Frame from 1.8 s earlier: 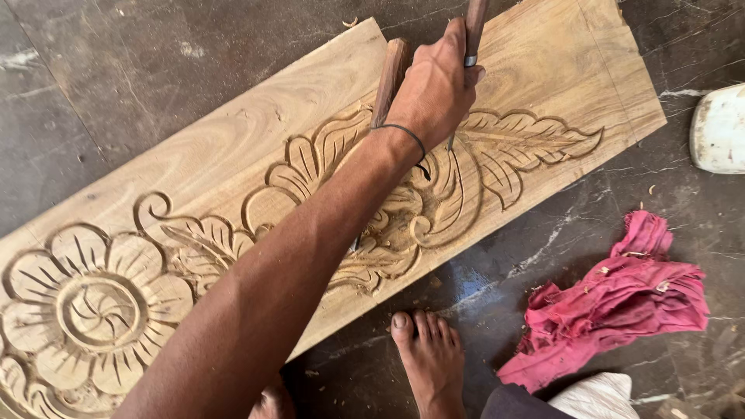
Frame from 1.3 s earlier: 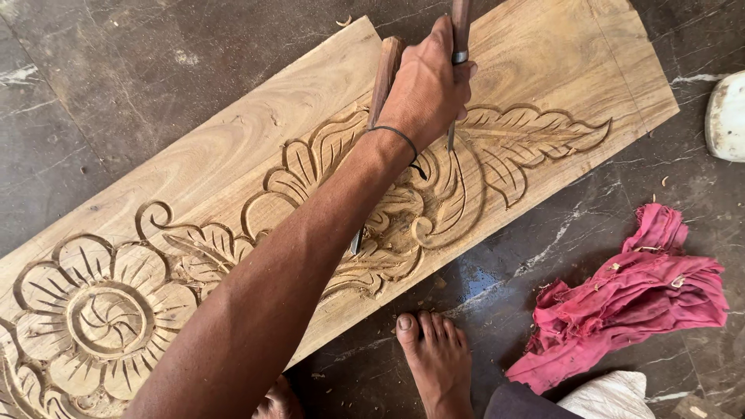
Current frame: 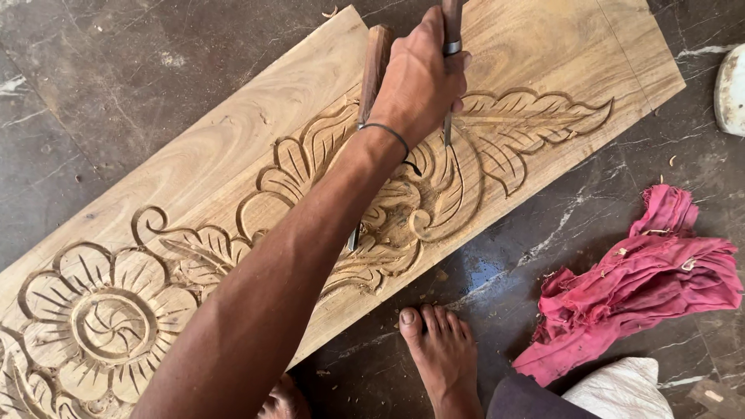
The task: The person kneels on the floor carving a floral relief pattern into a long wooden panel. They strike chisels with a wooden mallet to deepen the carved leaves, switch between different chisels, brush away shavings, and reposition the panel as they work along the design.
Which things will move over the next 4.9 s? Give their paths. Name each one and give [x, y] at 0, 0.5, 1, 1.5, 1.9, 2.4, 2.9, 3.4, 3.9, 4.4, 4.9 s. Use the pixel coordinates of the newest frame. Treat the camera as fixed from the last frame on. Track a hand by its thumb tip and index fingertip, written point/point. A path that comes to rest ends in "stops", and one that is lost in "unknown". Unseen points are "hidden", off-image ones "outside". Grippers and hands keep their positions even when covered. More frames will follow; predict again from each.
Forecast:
straight chisel with dark wooden handle: [452, 48] [459, 49] [461, 52] [464, 57] [466, 59] [470, 68] [445, 63] [453, 65] [455, 74] [445, 63] [451, 70]
left hand: [464, 49]/[451, 43] [473, 49]/[458, 41] [475, 58]/[460, 43] [479, 67]/[463, 54] [482, 69]/[467, 58] [488, 77]/[477, 70] [463, 64]/[450, 65] [468, 67]/[456, 72] [466, 83]/[459, 85] [461, 65]/[446, 68] [465, 71]/[452, 77]

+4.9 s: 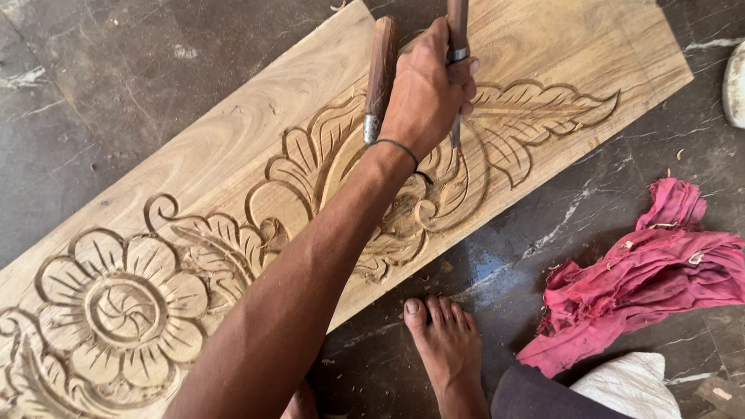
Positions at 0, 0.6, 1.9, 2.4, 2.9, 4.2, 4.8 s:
straight chisel with dark wooden handle: [459, 55] [461, 65] [485, 82] [494, 86] [498, 90] [466, 67] [470, 66]
left hand: [472, 56]/[459, 62] [474, 67]/[465, 72] [492, 88]/[483, 81] [502, 93]/[492, 86] [506, 99]/[495, 89] [481, 66]/[471, 74] [484, 68]/[471, 71]

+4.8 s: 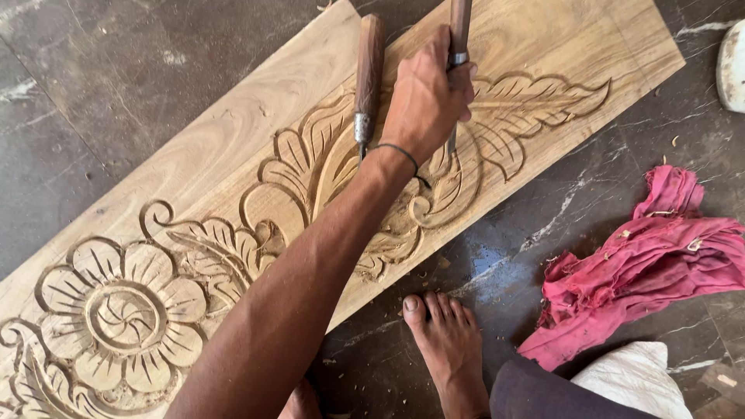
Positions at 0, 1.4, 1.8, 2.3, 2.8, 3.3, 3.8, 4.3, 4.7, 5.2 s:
straight chisel with dark wooden handle: [459, 58] [466, 75] [469, 83] [453, 67] [455, 69] [462, 69] [467, 77] [475, 84] [456, 74] [452, 123]
wooden mallet: hidden hidden hidden hidden hidden hidden hidden hidden [689, 69] [561, 131]
left hand: [473, 60]/[460, 63] [477, 78]/[466, 78] [475, 81]/[469, 84] [464, 63]/[454, 72] [465, 67]/[458, 74] [472, 67]/[463, 73] [477, 79]/[470, 82] [478, 87]/[475, 87] [467, 77]/[456, 77] [461, 132]/[457, 118]
right hand: [410, 307]/[425, 303] [411, 309]/[428, 301] [411, 308]/[429, 299] [412, 306]/[429, 301] [410, 307]/[427, 305] [410, 306]/[426, 307] [410, 303]/[430, 302] [411, 304]/[429, 302] [413, 303]/[431, 304] [459, 186]/[467, 192]

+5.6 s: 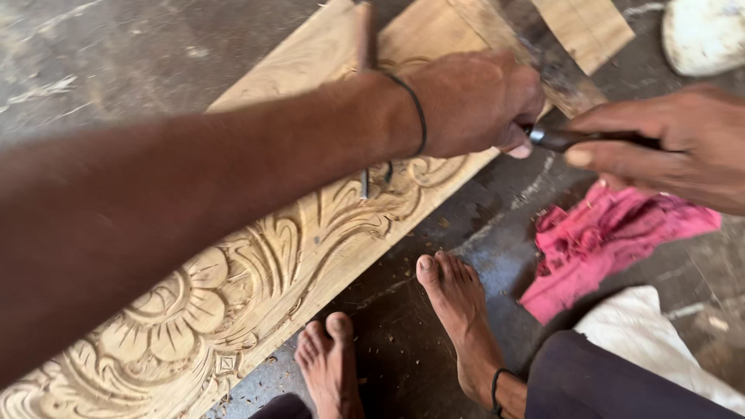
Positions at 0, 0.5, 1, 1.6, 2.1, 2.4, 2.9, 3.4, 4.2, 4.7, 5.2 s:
straight chisel with dark wooden handle: [540, 136] [529, 266] [374, 206] [397, 234] [409, 240] [409, 245] [406, 246] [406, 246] [413, 246] [423, 243] [424, 248]
left hand: [523, 146]/[508, 128] [469, 213]/[457, 211] [447, 97]/[415, 108] [409, 195]/[398, 227] [410, 249]/[411, 290] [412, 254]/[414, 292] [406, 254]/[404, 287] [411, 250]/[408, 282] [416, 249]/[416, 281] [433, 245]/[434, 280] [430, 254]/[433, 288]
right hand: [598, 165]/[583, 151] [528, 277]/[521, 266] [402, 171]/[383, 181] [420, 195]/[405, 204] [424, 193]/[409, 205] [424, 196]/[410, 208] [423, 196]/[409, 207] [424, 193]/[411, 204] [429, 189]/[417, 204] [433, 188]/[422, 202] [431, 193]/[422, 208]

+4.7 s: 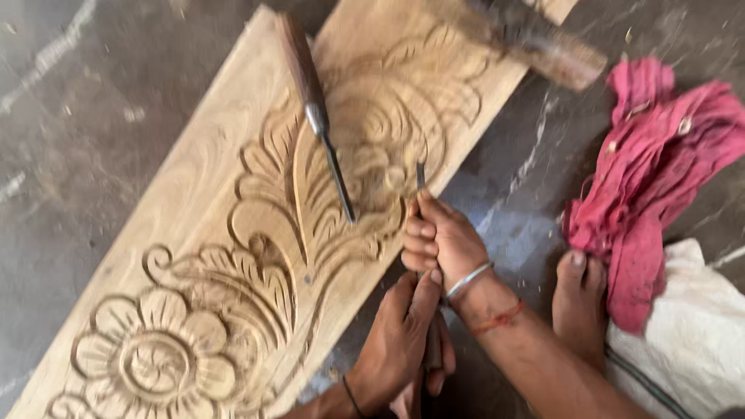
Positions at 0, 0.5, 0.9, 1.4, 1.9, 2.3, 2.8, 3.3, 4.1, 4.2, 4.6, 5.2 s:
straight chisel with dark wooden handle: [427, 258] [430, 262] [427, 257] [426, 260] [431, 264] [428, 264] [431, 251] [438, 253] [435, 250] [438, 248] [445, 247] [448, 240]
left hand: [436, 265]/[447, 300] [435, 273]/[449, 308] [422, 255]/[427, 282] [426, 288]/[435, 333] [435, 290]/[444, 333] [430, 288]/[437, 330] [431, 279]/[443, 320] [444, 275]/[448, 321] [434, 215]/[435, 241] [431, 203]/[438, 224] [431, 191]/[455, 192] [434, 186]/[456, 191]
right hand: [425, 190]/[416, 209] [425, 195]/[418, 215] [427, 194]/[416, 210] [425, 199]/[410, 208] [424, 196]/[413, 211] [421, 195]/[413, 210] [427, 188]/[417, 202] [427, 190]/[420, 203] [449, 262]/[416, 283] [448, 264]/[419, 284] [460, 264]/[450, 283] [461, 257]/[453, 283]

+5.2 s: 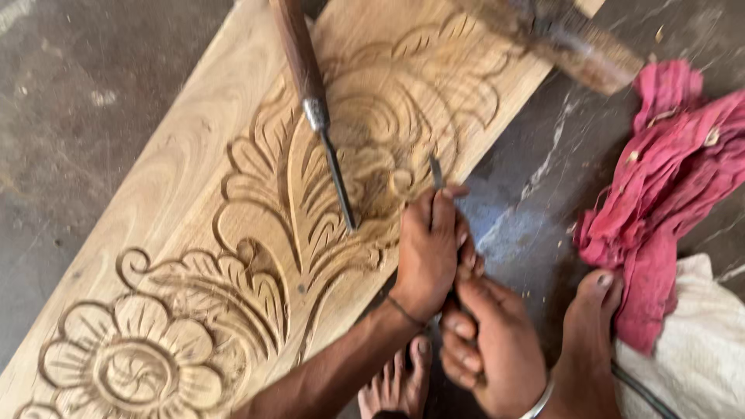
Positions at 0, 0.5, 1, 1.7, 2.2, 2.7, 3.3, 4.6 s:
straight chisel with dark wooden handle: [455, 256] [461, 258] [467, 260] [469, 256] [478, 249] [480, 252] [489, 242] [488, 235]
left hand: [443, 196]/[466, 201] [444, 194]/[468, 200] [448, 196]/[471, 200] [450, 187]/[473, 193] [454, 189]/[479, 195] [460, 188]/[476, 195] [460, 182]/[477, 192] [470, 206]/[494, 219]
right hand: [469, 276]/[459, 304] [474, 276]/[465, 296] [483, 274]/[476, 296] [488, 271]/[484, 279] [501, 269]/[489, 279] [502, 262]/[493, 284] [509, 263]/[504, 285] [504, 287]/[498, 253]

